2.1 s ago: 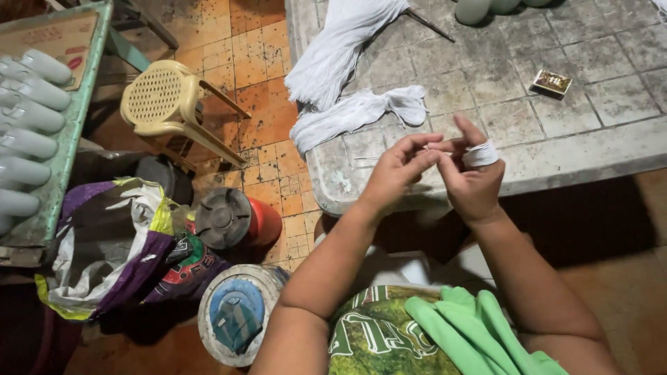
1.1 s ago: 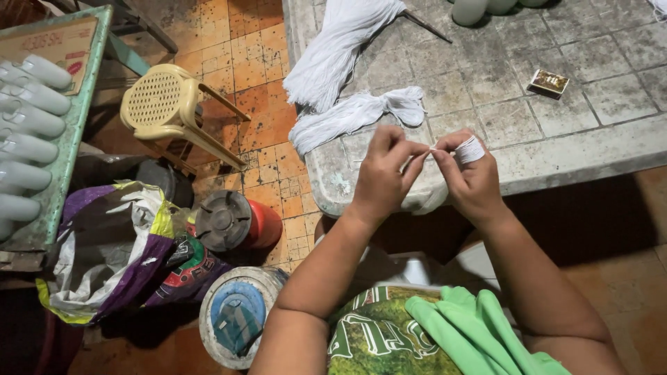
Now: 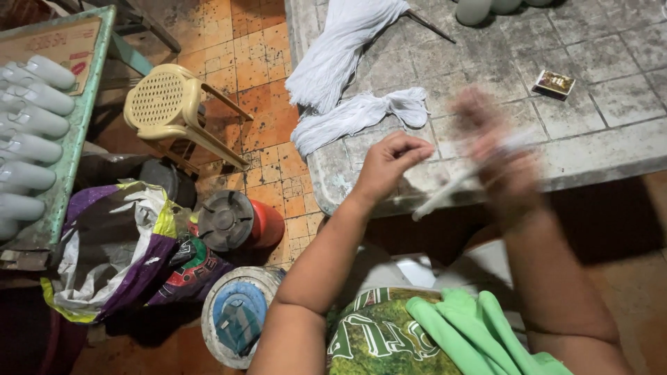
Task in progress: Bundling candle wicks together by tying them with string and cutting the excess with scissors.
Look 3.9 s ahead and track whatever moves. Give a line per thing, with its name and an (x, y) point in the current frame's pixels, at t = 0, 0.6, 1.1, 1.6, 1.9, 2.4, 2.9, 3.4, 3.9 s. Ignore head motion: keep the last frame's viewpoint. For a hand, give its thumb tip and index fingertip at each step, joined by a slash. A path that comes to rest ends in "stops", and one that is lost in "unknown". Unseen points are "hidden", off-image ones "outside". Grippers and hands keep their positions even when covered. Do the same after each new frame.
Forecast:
looped bunch of white wicks: (459, 182) (504, 153) (503, 151) (589, 161) (609, 171) (647, 195) (488, 208) (584, 198) (489, 197)
knotted bundle of white wicks: (361, 114) (350, 111) (349, 111) (349, 113) (353, 114) (362, 132) (362, 132) (366, 114) (367, 110)
single white wick strand: hidden hidden hidden (513, 111) (589, 108) (515, 120) (461, 146) (517, 197) (462, 135)
left hand: (425, 149)/(426, 145) (404, 101)/(401, 97) (403, 100)/(400, 97) (399, 105)/(402, 98) (409, 100)/(410, 94) (452, 113)/(459, 114) (447, 135)/(445, 131) (435, 114)/(437, 96) (404, 141)/(399, 142)
right hand: (505, 132)/(500, 106) (412, 101)/(415, 82) (403, 105)/(407, 103) (644, 102)/(658, 105) outside outside (481, 150)/(478, 148) (540, 152)/(539, 148) (524, 137)/(532, 140)

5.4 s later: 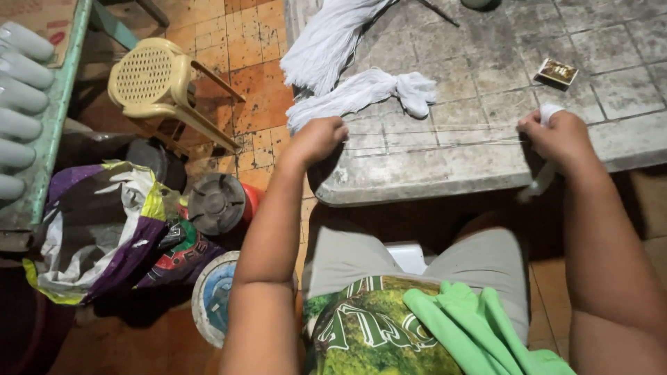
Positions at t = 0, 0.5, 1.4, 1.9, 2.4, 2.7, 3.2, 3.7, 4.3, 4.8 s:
looped bunch of white wicks: (544, 177) (545, 177) (535, 185) (536, 180) (462, 171) (466, 205) (432, 202) (454, 193) (459, 183) (489, 185)
single white wick strand: (432, 131) (443, 134) (413, 147) (429, 141) (430, 156) (453, 159) (440, 175) (447, 155) (456, 152) (464, 161)
left hand: (346, 129)/(342, 138) (358, 136)/(357, 134) (311, 153)/(306, 159) (317, 153)/(307, 149) (434, 148)/(442, 146) (451, 162)/(452, 152) (443, 165)/(443, 159) (442, 157)/(439, 152) (450, 155)/(448, 146) (451, 165)/(454, 154)
right hand: (523, 124)/(527, 130) (533, 113)/(544, 119) (506, 134)/(508, 135) (551, 128)/(558, 105) (441, 164)/(441, 138) (451, 160)/(475, 127) (432, 161)/(425, 164) (450, 150)/(455, 146) (481, 142)/(472, 153) (582, 153)/(545, 97)

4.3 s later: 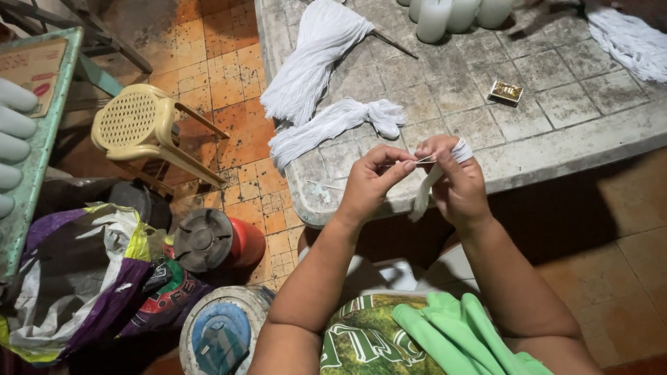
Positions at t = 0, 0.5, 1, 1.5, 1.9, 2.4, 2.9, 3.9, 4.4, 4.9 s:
looped bunch of white wicks: (427, 187) (453, 186) (510, 174) (483, 168) (480, 166) (482, 167) (486, 169) (485, 169) (485, 161) (549, 173)
single white wick strand: hidden hidden hidden hidden hidden hidden hidden hidden (445, 115) (450, 141)
left hand: (416, 163)/(414, 156) (419, 172)/(421, 163) (378, 119)/(379, 110) (379, 122)/(377, 117) (376, 116)/(375, 113) (375, 113)/(374, 111) (380, 116)/(379, 116) (379, 114)/(376, 115) (375, 110)/(375, 102) (443, 143)/(449, 117)
right hand: (440, 150)/(435, 160) (521, 150)/(487, 108) (417, 110)/(419, 106) (389, 123)/(389, 116) (385, 120)/(386, 115) (384, 119)/(385, 117) (387, 115)/(387, 118) (385, 114)/(385, 118) (494, 111)/(504, 131) (450, 152)/(448, 152)

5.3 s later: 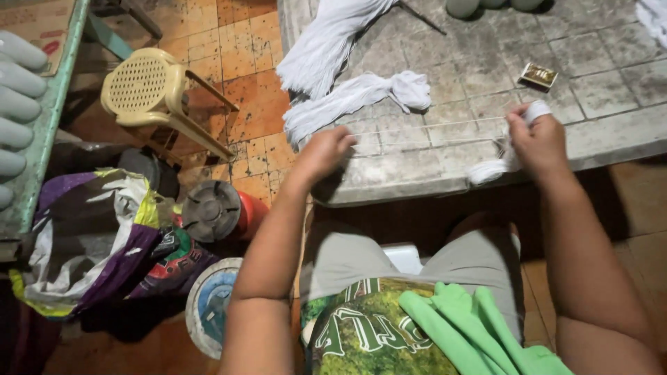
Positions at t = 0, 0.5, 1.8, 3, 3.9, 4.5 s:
looped bunch of white wicks: (502, 165) (509, 162) (508, 149) (487, 156) (480, 171) (591, 196)
single white wick strand: (429, 130) (425, 142) (407, 168) (429, 149) (428, 177) (480, 175)
left hand: (354, 138)/(355, 150) (337, 163)/(334, 160) (396, 147)/(402, 140) (425, 152)/(423, 145) (429, 153)/(429, 145) (402, 163)/(407, 155)
right hand: (511, 118)/(511, 119) (525, 119)/(526, 125) (459, 143)/(461, 130) (433, 148)/(433, 145) (428, 188)/(427, 125) outside

